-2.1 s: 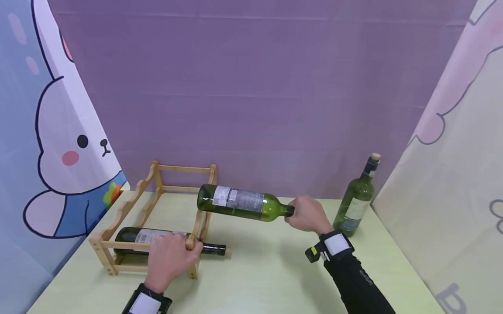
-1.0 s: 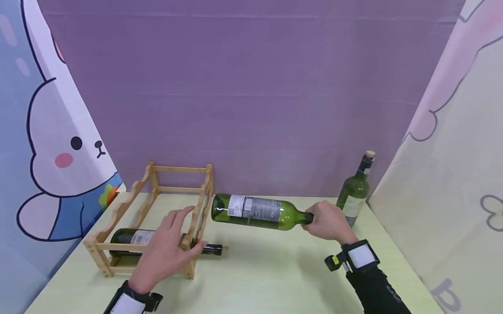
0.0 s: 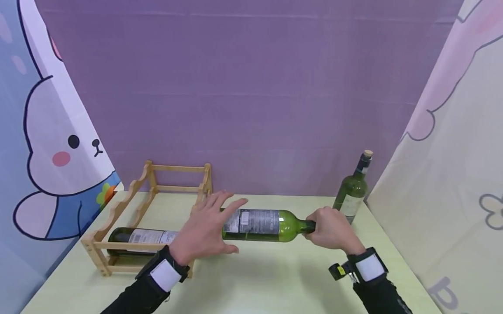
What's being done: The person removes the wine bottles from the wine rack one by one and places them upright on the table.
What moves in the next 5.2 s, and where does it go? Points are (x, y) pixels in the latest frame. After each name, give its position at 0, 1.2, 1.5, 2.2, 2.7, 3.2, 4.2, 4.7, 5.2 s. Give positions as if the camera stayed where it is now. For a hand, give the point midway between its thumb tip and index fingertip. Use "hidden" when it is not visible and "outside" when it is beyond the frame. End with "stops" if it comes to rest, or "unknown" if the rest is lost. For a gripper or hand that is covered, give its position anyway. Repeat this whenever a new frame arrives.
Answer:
green wine bottle with bare neck: (266, 225) (263, 228) (261, 224) (260, 219) (263, 219) (266, 222) (268, 227) (271, 226) (280, 223)
left hand: (241, 222) (237, 229) (237, 231) (245, 235) (253, 241) (259, 244) (266, 249) (258, 247) (228, 229)
right hand: (303, 230) (294, 217) (304, 197) (293, 195) (275, 199) (265, 198) (256, 211) (259, 210) (269, 206)

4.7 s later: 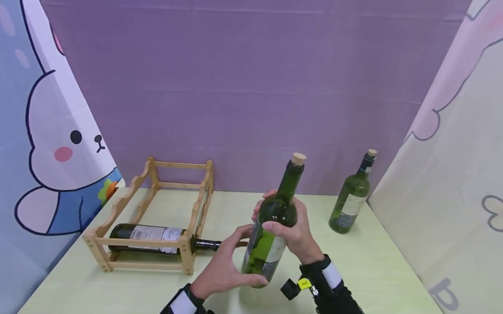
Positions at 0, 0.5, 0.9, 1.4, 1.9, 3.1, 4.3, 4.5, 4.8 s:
green wine bottle with bare neck: (273, 224) (283, 222) (294, 219) (313, 214) (334, 212) (364, 213) (367, 218) stops
left hand: (260, 245) (230, 227) (206, 222) (195, 228) (193, 236) (185, 241) stops
right hand: (262, 208) (272, 205) (282, 202) (301, 196) (320, 194) (351, 193) (356, 200) stops

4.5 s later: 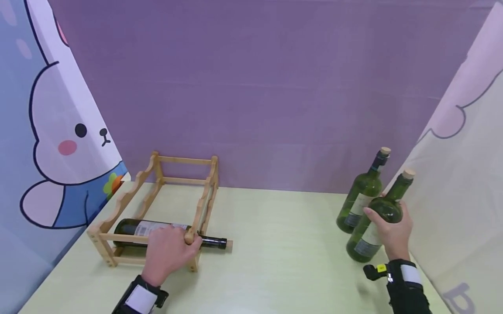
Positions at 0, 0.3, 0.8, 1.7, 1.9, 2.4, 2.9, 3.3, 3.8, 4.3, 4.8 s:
right hand: (366, 201) (367, 201) (381, 206) (378, 206) (372, 209) (349, 214) (318, 211) (295, 211) (268, 212) (251, 214) (236, 217)

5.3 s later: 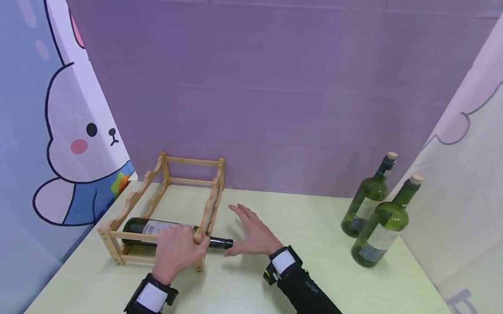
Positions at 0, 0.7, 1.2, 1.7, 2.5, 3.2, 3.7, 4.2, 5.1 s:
dark green wine bottle with black neck foil: (156, 229) (156, 229) (157, 230) (158, 230) (162, 229) (170, 228) (192, 231) (213, 237) (243, 241)
right hand: (227, 225) (214, 233) (213, 240) (212, 243) (212, 244) (219, 242) (230, 243) (246, 245) (274, 248)

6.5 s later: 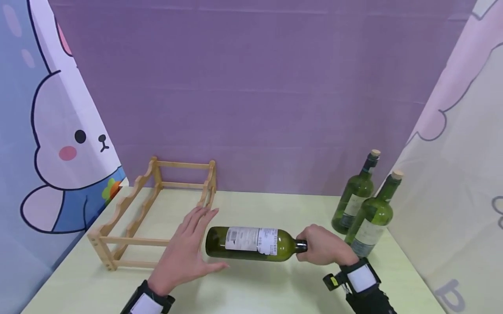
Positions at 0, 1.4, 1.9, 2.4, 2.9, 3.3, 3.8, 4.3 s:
dark green wine bottle with black neck foil: (261, 244) (259, 257) (261, 245) (264, 241) (267, 244) (265, 245) (267, 246) (283, 238)
left hand: (221, 232) (241, 253) (243, 254) (254, 257) (264, 261) (264, 260) (264, 262) (237, 242)
right hand: (298, 250) (291, 262) (302, 217) (290, 217) (261, 219) (250, 227) (253, 230) (269, 220)

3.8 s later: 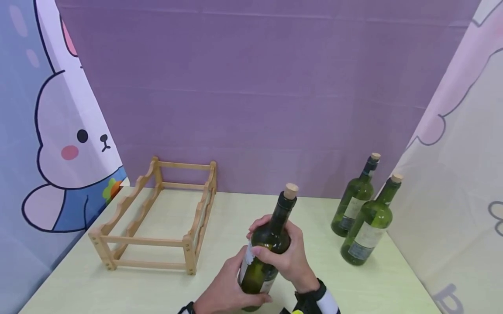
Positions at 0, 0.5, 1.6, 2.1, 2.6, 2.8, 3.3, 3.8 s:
dark green wine bottle with black neck foil: (267, 247) (283, 239) (315, 203) (316, 192) (314, 190) (314, 190) (313, 192) (314, 194)
left hand: (264, 263) (238, 243) (196, 240) (190, 243) stops
right hand: (254, 231) (269, 221) (302, 185) (304, 176) (303, 172) (303, 171) (302, 174) (304, 176)

